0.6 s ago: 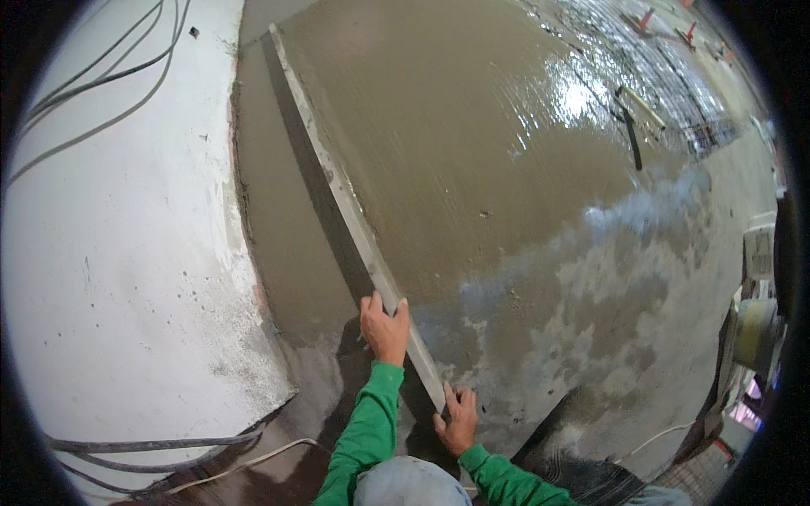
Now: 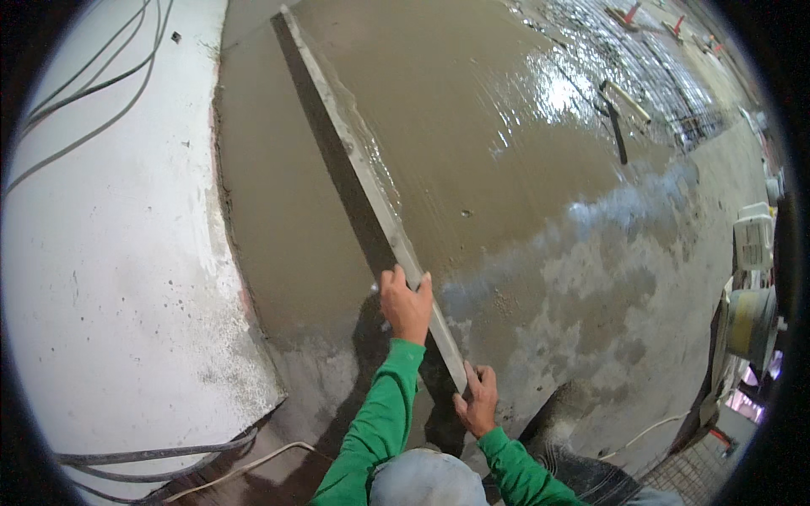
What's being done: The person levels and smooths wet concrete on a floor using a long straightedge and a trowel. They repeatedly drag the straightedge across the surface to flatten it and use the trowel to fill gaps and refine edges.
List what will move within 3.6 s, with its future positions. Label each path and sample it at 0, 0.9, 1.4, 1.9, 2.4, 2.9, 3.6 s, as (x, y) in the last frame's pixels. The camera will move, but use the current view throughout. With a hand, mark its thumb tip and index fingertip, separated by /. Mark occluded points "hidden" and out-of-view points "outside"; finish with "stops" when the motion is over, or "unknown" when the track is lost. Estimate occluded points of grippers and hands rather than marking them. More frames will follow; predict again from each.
long metal straightedge: (375, 196) (425, 152) (434, 156) (439, 146) (488, 127) (538, 124) (584, 118)
left hand: (429, 284)/(405, 278) (486, 241)/(461, 234) (473, 258)/(445, 255) (479, 277)/(458, 273) (523, 244)/(505, 243) (568, 238)/(549, 239) (606, 218)/(589, 216)
right hand: (459, 401)/(469, 367) (590, 384)/(590, 348) (497, 367)/(511, 317) (498, 370)/(506, 325) (538, 341)/(546, 297) (585, 329)/(591, 288) (619, 304)/(625, 266)

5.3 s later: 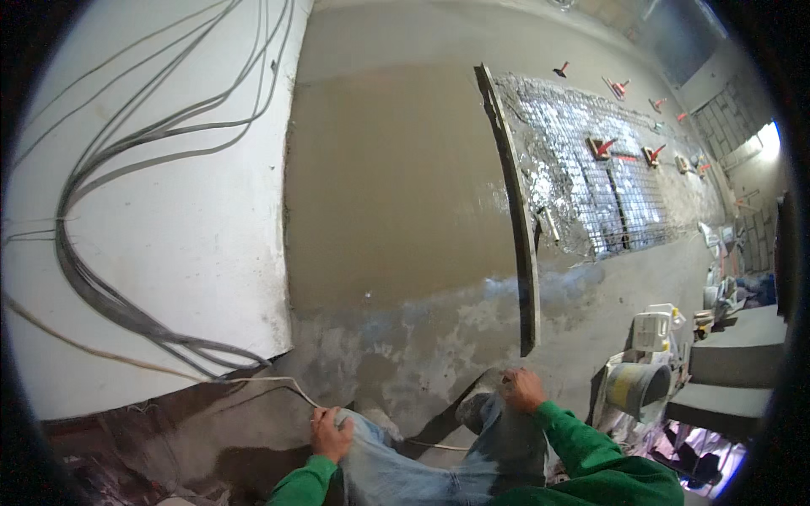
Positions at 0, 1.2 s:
left hand: (351, 420)/(338, 409) (377, 476)/(367, 451)
right hand: (500, 389)/(506, 375) (485, 503)/(486, 492)

